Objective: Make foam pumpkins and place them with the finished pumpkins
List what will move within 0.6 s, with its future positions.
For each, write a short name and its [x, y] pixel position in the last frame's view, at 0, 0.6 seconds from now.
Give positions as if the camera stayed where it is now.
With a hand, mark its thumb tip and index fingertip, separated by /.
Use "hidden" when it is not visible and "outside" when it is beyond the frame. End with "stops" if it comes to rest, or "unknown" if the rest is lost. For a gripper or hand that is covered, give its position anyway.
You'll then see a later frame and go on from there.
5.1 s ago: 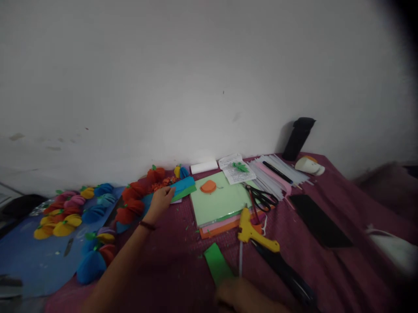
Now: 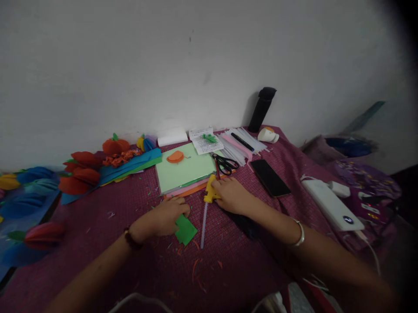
yellow hot glue gun: [211, 190] [198, 174]
right hand: [218, 197]/[215, 188] [203, 182]/[198, 170]

